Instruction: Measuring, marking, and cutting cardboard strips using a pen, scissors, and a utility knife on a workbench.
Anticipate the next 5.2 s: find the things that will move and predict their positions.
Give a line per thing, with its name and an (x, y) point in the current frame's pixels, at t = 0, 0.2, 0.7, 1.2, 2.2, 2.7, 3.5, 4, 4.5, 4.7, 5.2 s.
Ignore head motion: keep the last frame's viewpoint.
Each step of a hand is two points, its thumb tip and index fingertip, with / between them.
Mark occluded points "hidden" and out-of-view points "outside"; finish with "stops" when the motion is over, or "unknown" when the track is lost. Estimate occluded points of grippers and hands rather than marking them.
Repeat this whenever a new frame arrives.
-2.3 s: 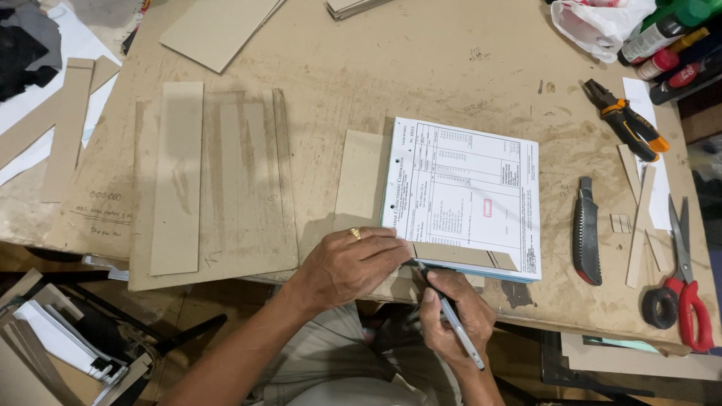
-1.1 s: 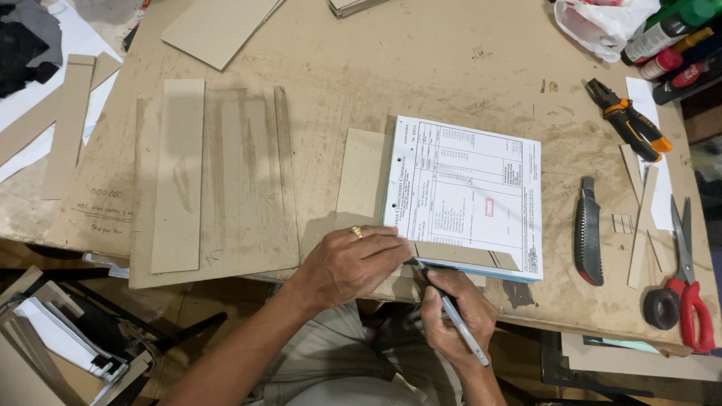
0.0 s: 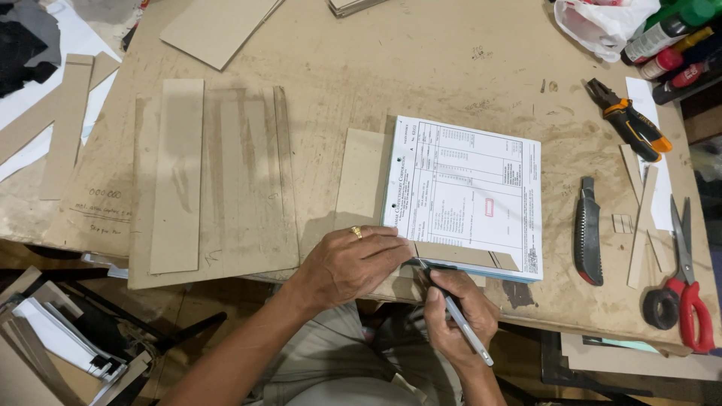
short cardboard strip with pen marks: (457, 254) (458, 253) (463, 253) (479, 287) (337, 146) (360, 141) (382, 137) stops
gray and black marker pen: (460, 318) (457, 317) (640, 277) (641, 249) stops
thick pad of printed forms: (465, 196) (465, 196) (465, 196) (465, 196) (466, 199) (461, 201) (441, 209) stops
left hand: (408, 254)/(410, 250) (405, 254)/(410, 249) (402, 246)/(408, 249) (426, 268)/(429, 277) (363, 172)/(365, 151) (381, 167)/(380, 152) (391, 181)/(395, 170) (390, 178)/(397, 164) (391, 181)/(396, 167) (389, 183)/(383, 174) (389, 179)/(393, 169)
right hand: (434, 288)/(433, 276) (430, 288)/(429, 278) (636, 254)/(644, 232) (546, 268)/(552, 288) (564, 241)/(581, 221) (534, 236)/(548, 213) (507, 262)/(519, 233) (500, 259)/(522, 235) stops

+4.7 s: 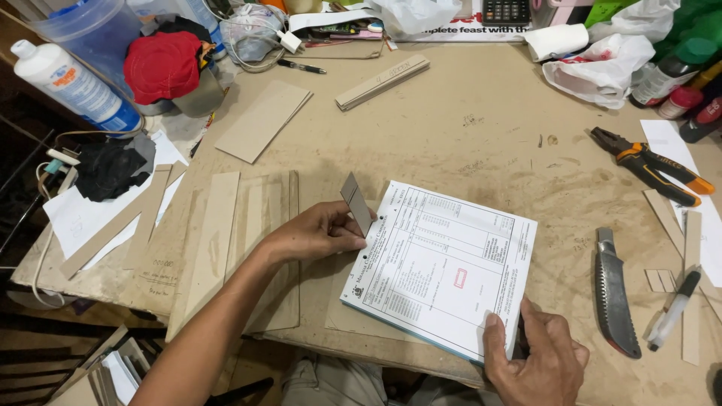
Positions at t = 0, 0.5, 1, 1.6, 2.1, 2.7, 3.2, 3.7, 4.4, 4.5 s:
short cardboard strip with pen marks: (357, 205) (359, 205) (338, 189) (339, 192) (319, 201) (352, 255) (351, 264) (350, 270) (308, 269) (309, 269)
left hand: (364, 246)/(360, 238) (365, 242)/(372, 233) (349, 209)/(333, 229) (347, 210)/(349, 229) (334, 224)/(327, 231) (354, 285)/(370, 270) (353, 298)/(372, 272) (347, 298)/(348, 307) (327, 284)/(321, 290) (326, 281)/(322, 289)

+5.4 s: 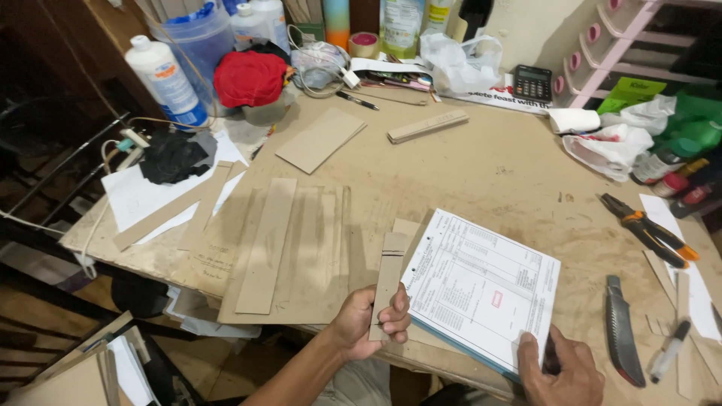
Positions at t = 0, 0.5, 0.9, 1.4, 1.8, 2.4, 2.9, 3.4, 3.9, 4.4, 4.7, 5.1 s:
short cardboard strip with pen marks: (387, 286) (399, 294) (413, 320) (446, 314) (484, 341) (522, 404) outside outside outside outside outside (491, 405)
scissors with red and black handles: (716, 327) (716, 327) outside (677, 392) (615, 405) outside outside outside outside outside outside (720, 379)
left hand: (393, 305)/(398, 308) (392, 283)/(429, 295) (411, 314)/(431, 315) (436, 314)/(444, 321) (469, 346)/(492, 344) outside outside outside outside outside outside outside/(492, 384)
right hand: (526, 337)/(545, 322) (561, 362)/(561, 346) outside unknown

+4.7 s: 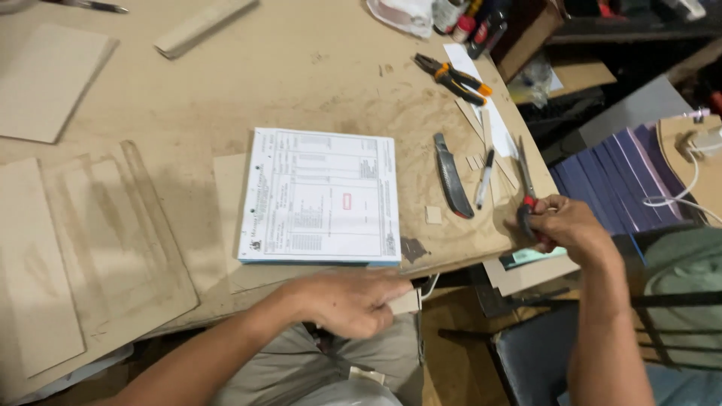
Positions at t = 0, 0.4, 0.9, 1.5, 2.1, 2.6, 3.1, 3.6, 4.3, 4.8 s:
short cardboard strip with pen marks: (404, 302) (368, 311) (284, 266) (216, 160) (243, 163) stops
gray and black marker pen: (485, 178) (485, 178) (485, 178) (486, 171) (402, 186) (395, 163) (299, 177) (298, 175) (306, 181) (306, 180)
left hand: (388, 317)/(415, 284) (361, 316)/(362, 293) (313, 273)/(319, 260) (232, 174)/(225, 200) (249, 194)/(252, 170) (250, 192)/(255, 171) (250, 192)/(248, 171) (253, 192)/(253, 171) stops
right hand: (517, 220)/(536, 214) (390, 313)/(378, 281) (422, 239)/(403, 235) (478, 184)/(478, 158) (385, 182)/(399, 175) (397, 154)/(396, 157) (285, 179)/(277, 177) (282, 176)/(272, 176) (285, 186)/(276, 187) (285, 185)/(274, 186)

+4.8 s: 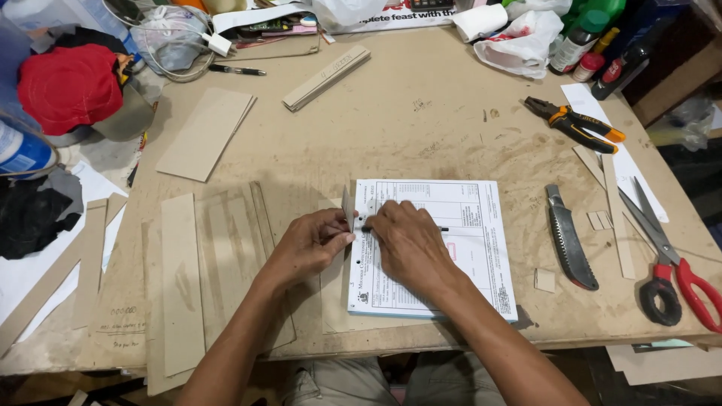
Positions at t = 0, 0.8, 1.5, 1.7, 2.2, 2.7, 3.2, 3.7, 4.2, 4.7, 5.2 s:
short cardboard strip with pen marks: (349, 208) (348, 208) (348, 209) (320, 212) (322, 256) (395, 344) (479, 298) (461, 314) (437, 304) (431, 300) (431, 300)
gray and black marker pen: (403, 229) (401, 225) (400, 235) (488, 208) (618, 231) (636, 273) (636, 273) (636, 273) (631, 247) (560, 334) (446, 376)
left hand: (351, 237)/(354, 218) (351, 236)/(356, 217) (355, 237)/(357, 217) (334, 241)/(342, 221) (333, 302)/(364, 276) (399, 327)/(386, 347) (391, 311)/(403, 280) (429, 326)/(428, 310) (397, 305)/(400, 312) (394, 301)/(394, 308) (389, 301)/(396, 306)
right hand: (381, 231)/(371, 230) (380, 226)/(370, 224) (379, 238)/(370, 238) (497, 220)/(489, 210) (626, 234)/(623, 228) (435, 355)/(405, 296) (490, 314)/(473, 278) (473, 330)/(466, 285) (623, 256)/(626, 230) (549, 316)/(548, 291) (424, 343)/(425, 329)

